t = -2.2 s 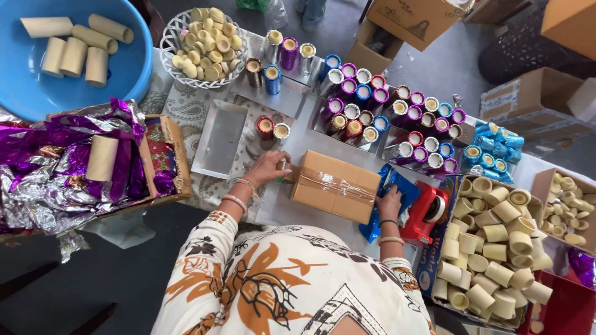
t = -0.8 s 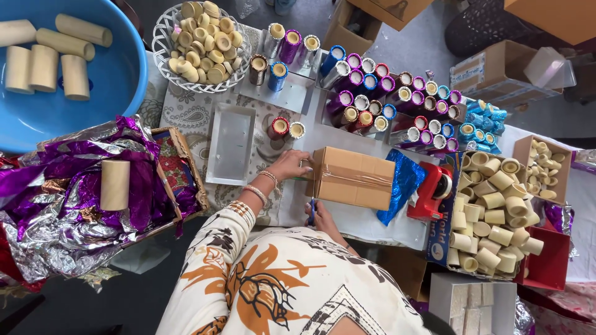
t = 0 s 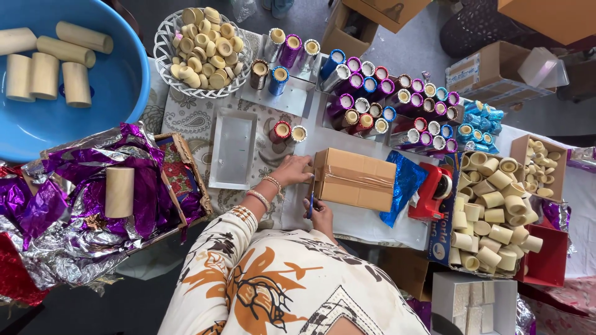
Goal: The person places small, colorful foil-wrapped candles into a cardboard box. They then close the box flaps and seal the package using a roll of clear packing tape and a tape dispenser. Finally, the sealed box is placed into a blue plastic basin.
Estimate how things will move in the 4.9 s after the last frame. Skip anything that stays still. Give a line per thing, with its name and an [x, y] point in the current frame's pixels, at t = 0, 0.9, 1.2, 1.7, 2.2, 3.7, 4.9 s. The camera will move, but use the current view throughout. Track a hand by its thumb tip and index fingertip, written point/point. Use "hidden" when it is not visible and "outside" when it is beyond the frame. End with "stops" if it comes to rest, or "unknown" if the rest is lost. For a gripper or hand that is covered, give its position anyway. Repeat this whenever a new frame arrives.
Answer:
taped cardboard box: [354, 180] [354, 180] [354, 180] [354, 180] [379, 183] [345, 179] [354, 183]
blue-handled scissors: [311, 200] [362, 239] [396, 240] [403, 204] hidden hidden hidden
roll of packing tape: hidden [301, 204] [312, 205] [334, 208] [360, 211] [397, 198] [405, 203]
left hand: [311, 176]/[311, 165] [315, 195]/[317, 168] [306, 190]/[310, 163] [305, 205]/[308, 192] [378, 188]/[376, 183] [312, 169]/[318, 172] [321, 172]/[329, 173]
right hand: [305, 200]/[306, 198] [359, 253]/[356, 247] [389, 243]/[387, 238] [391, 217]/[400, 208] [387, 216]/[382, 197] [383, 200]/[398, 199] [389, 186]/[384, 181]

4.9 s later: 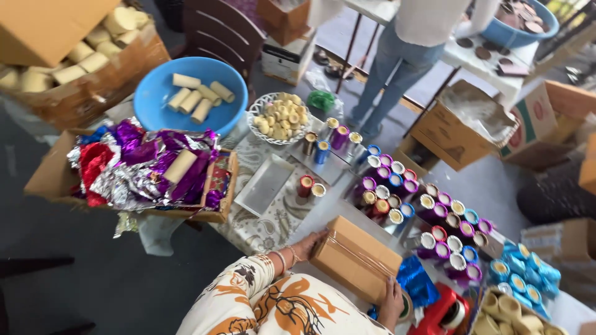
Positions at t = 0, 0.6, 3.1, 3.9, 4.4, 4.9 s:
taped cardboard box: [357, 260] [355, 240] [300, 138] [218, 79] [215, 81] [209, 90]
left hand: [326, 229]/[334, 236] [300, 211]/[306, 216] [235, 106]/[233, 97] [231, 115]/[222, 102] [230, 119]/[226, 107] [224, 125]/[218, 118]
right hand: [390, 278]/[389, 275] [407, 258]/[402, 246] [323, 160]/[308, 160] [236, 66]/[255, 68] [229, 61]/[244, 59] [252, 99]/[253, 95]

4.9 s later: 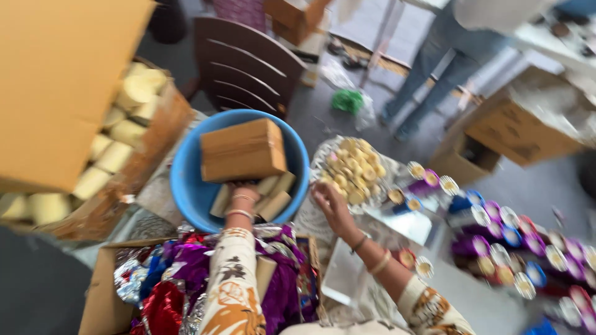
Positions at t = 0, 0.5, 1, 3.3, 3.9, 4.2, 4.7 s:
roll of packing tape: hidden outside outside hidden hidden [186, 204] [186, 204]
left hand: [262, 194]/[252, 184] [281, 203]/[270, 200] outside [263, 191]/[262, 181] outside outside outside
right hand: [317, 196]/[314, 188] outside outside outside outside outside outside

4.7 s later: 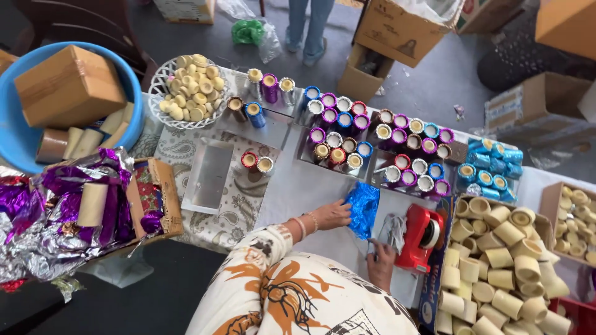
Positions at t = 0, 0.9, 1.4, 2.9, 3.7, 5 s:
blue foil sheet: [363, 210] [345, 204] stops
red foil-wrapped candle: [250, 162] [245, 152] [248, 129] [267, 110] stops
silver foil-wrapped candle: [264, 166] [264, 166] [264, 166] [238, 131] [243, 114] [238, 118]
left hand: [342, 222]/[340, 222] [246, 168]/[253, 147] [247, 137]/[252, 130] [244, 135]/[233, 116] [244, 116]/[235, 95] [238, 66]/[241, 66]
right hand: [371, 254]/[371, 239] [331, 218]/[333, 205] [329, 214]/[332, 202] [333, 216]/[333, 204] [334, 212]/[335, 200] [329, 217]/[331, 205]

